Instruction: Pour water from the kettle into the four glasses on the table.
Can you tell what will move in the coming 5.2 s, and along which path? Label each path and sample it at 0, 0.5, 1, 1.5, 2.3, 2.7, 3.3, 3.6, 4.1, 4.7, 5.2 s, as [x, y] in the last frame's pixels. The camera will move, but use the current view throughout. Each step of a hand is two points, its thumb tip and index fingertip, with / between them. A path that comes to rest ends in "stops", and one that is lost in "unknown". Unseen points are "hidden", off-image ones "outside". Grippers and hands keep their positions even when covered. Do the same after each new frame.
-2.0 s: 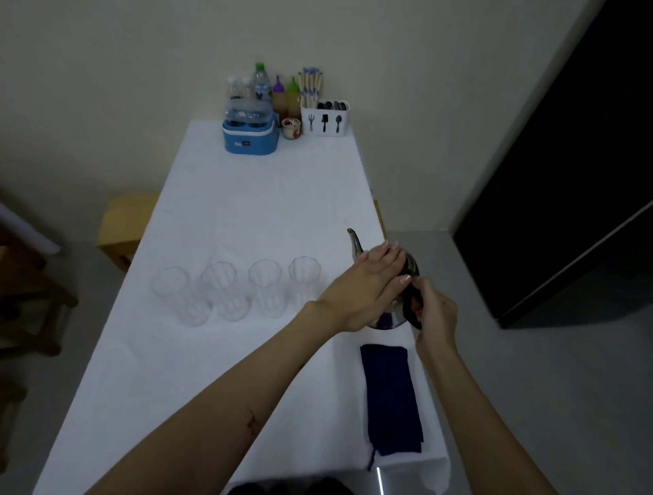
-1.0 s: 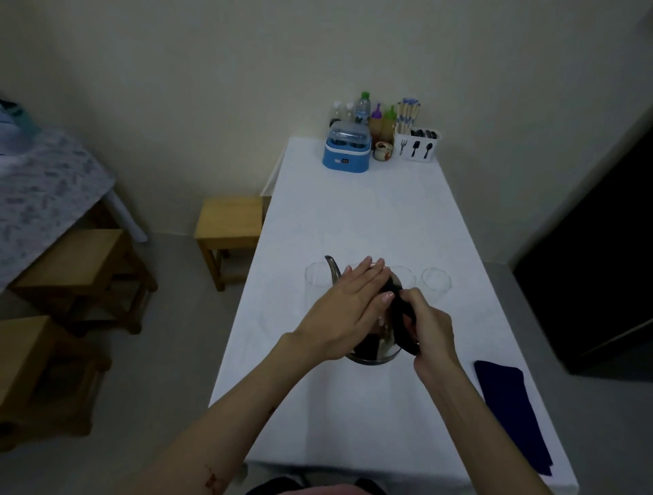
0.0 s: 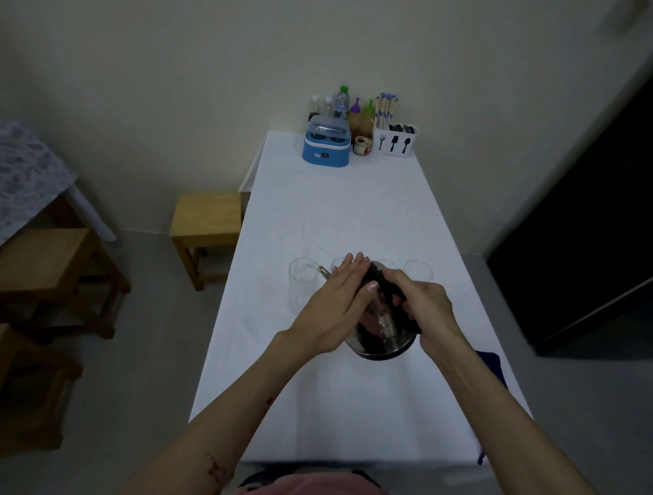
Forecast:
stainless steel kettle: [380, 314] [376, 310] [373, 311] [371, 310] [367, 310] [365, 310] [357, 318] [363, 311] [405, 315] [414, 314] [413, 311]
left hand: [371, 286]/[368, 259] [365, 282]/[360, 257] [363, 282]/[357, 256] [359, 281]/[353, 256] [355, 281]/[346, 254] [354, 282]/[347, 255] [360, 288]/[356, 261] [376, 286]/[372, 258] [407, 286]/[398, 257] [406, 281]/[395, 256] [404, 277]/[391, 253]
right hand: [385, 269]/[384, 294] [377, 265]/[376, 289] [372, 264]/[375, 290] [369, 264]/[372, 291] [362, 265]/[364, 289] [362, 267]/[363, 292] [369, 274]/[366, 301] [386, 281]/[375, 296] [414, 274]/[412, 299] [411, 268]/[414, 290] [408, 267]/[411, 288]

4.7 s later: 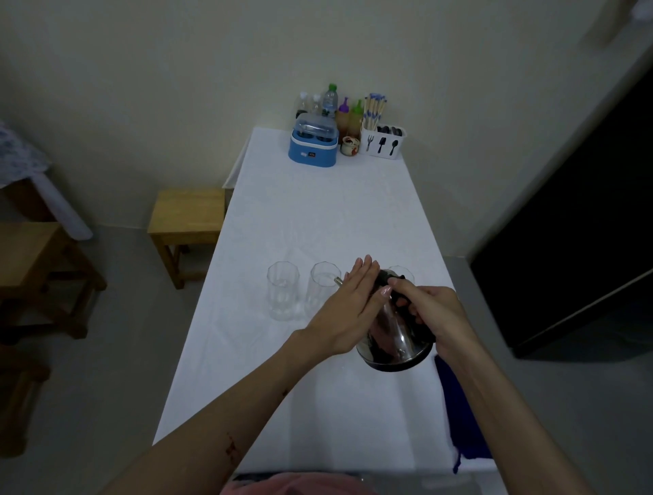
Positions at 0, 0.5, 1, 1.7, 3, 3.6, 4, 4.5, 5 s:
stainless steel kettle: [392, 325] [391, 322] [389, 320] [387, 318] [384, 326] [400, 321] [432, 323] [445, 318] [447, 312]
left hand: [385, 291]/[375, 264] [382, 288]/[371, 261] [380, 285]/[369, 260] [377, 284]/[367, 259] [383, 291]/[374, 265] [418, 293]/[412, 261] [435, 289]/[424, 261] [433, 284]/[417, 258] [434, 278]/[416, 253]
right hand: [390, 278]/[393, 300] [387, 277]/[390, 298] [385, 278]/[389, 297] [388, 266]/[386, 295] [390, 274]/[389, 306] [428, 287]/[421, 306] [441, 276]/[441, 304] [436, 267]/[441, 294] [436, 263]/[443, 289]

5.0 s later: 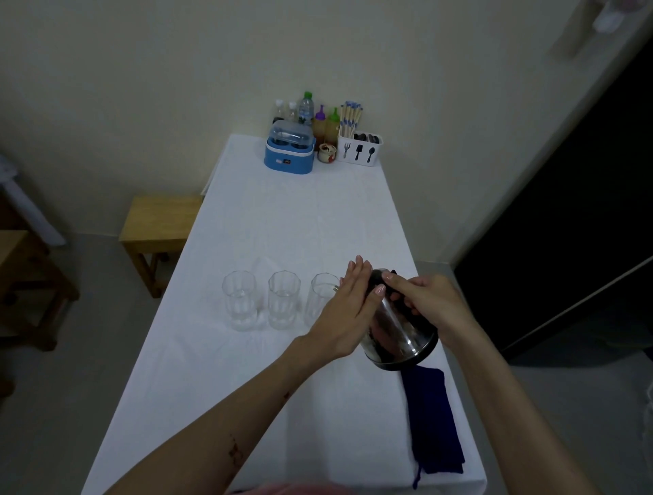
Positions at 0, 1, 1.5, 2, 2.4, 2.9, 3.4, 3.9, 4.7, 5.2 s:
stainless steel kettle: [395, 322] [392, 322] [389, 323] [389, 325] [390, 326] [390, 331] [397, 330] [431, 327] [441, 317] [435, 317]
left hand: [380, 287]/[367, 262] [377, 287]/[364, 263] [374, 286]/[364, 262] [374, 288]/[363, 265] [376, 289]/[365, 266] [380, 294]/[370, 267] [413, 301]/[408, 270] [431, 296]/[419, 269] [423, 286]/[408, 259] [416, 284]/[401, 259]
right hand: [383, 272]/[391, 299] [379, 271]/[386, 296] [378, 272]/[384, 298] [378, 275]/[383, 299] [379, 276]/[384, 301] [387, 278]/[388, 305] [422, 294]/[415, 309] [438, 282]/[436, 306] [427, 262]/[434, 291] [418, 261]/[427, 289]

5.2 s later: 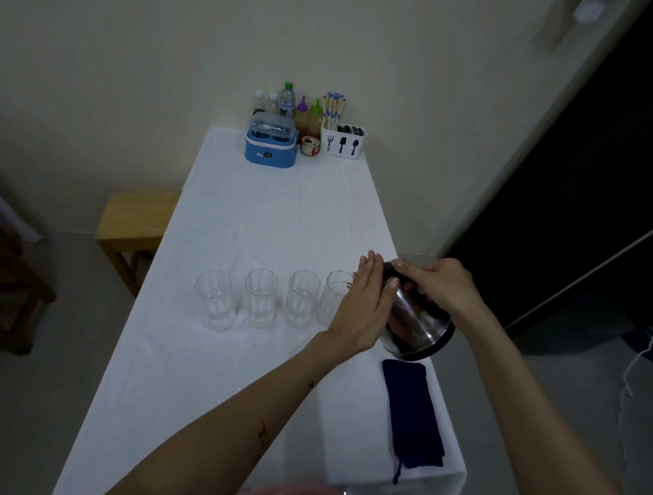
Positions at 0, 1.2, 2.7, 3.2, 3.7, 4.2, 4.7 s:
stainless steel kettle: [411, 314] [409, 316] [408, 316] [409, 314] [408, 316] [410, 323] [419, 326]
left hand: [392, 281]/[378, 256] [388, 283]/[374, 259] [387, 284]/[374, 261] [386, 285]/[373, 260] [387, 287]/[374, 261] [398, 293]/[387, 266] [433, 307]/[431, 281]
right hand: [394, 258]/[403, 286] [389, 260]/[400, 290] [388, 262]/[400, 292] [388, 261]/[399, 291] [388, 262]/[398, 292] [404, 273]/[407, 299] [456, 306]/[440, 322]

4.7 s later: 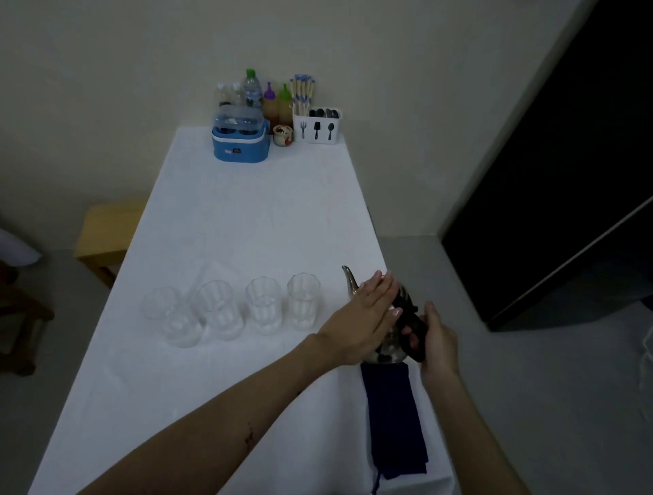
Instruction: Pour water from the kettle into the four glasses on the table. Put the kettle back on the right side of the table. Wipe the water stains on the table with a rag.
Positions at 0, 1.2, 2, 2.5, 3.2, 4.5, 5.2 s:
stainless steel kettle: [389, 327] [372, 303] stops
dark blue rag: [394, 419] [392, 407] [317, 422] [279, 402] [268, 408] [282, 396] [194, 436]
left hand: [394, 309]/[394, 278] [362, 355]/[357, 325] [225, 465]/[219, 430] [229, 466]/[218, 430] [229, 469]/[216, 432] [109, 467]/[87, 443] [107, 468]/[86, 440]
right hand: [425, 303]/[407, 324] [363, 403]/[384, 382] [308, 408]/[315, 382] [272, 395]/[268, 370] [263, 404]/[249, 383] [284, 379]/[290, 352] [188, 439]/[175, 430]

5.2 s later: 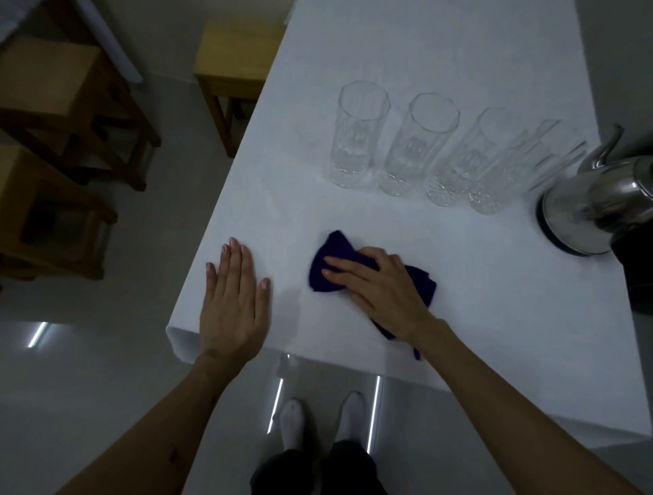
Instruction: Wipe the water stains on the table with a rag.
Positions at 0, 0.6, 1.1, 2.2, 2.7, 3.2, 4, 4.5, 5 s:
dark blue rag: [369, 281] [350, 306] [379, 254] [320, 242] [368, 238] [403, 333] [531, 357] [403, 320] [498, 288]
right hand: [347, 283]/[330, 269] [331, 319]/[306, 307] [360, 252]/[348, 228] [303, 252]/[293, 215] [348, 239]/[338, 212] [382, 346]/[360, 333] [515, 352]/[505, 314] [388, 330]/[366, 306] [478, 270]/[511, 247]

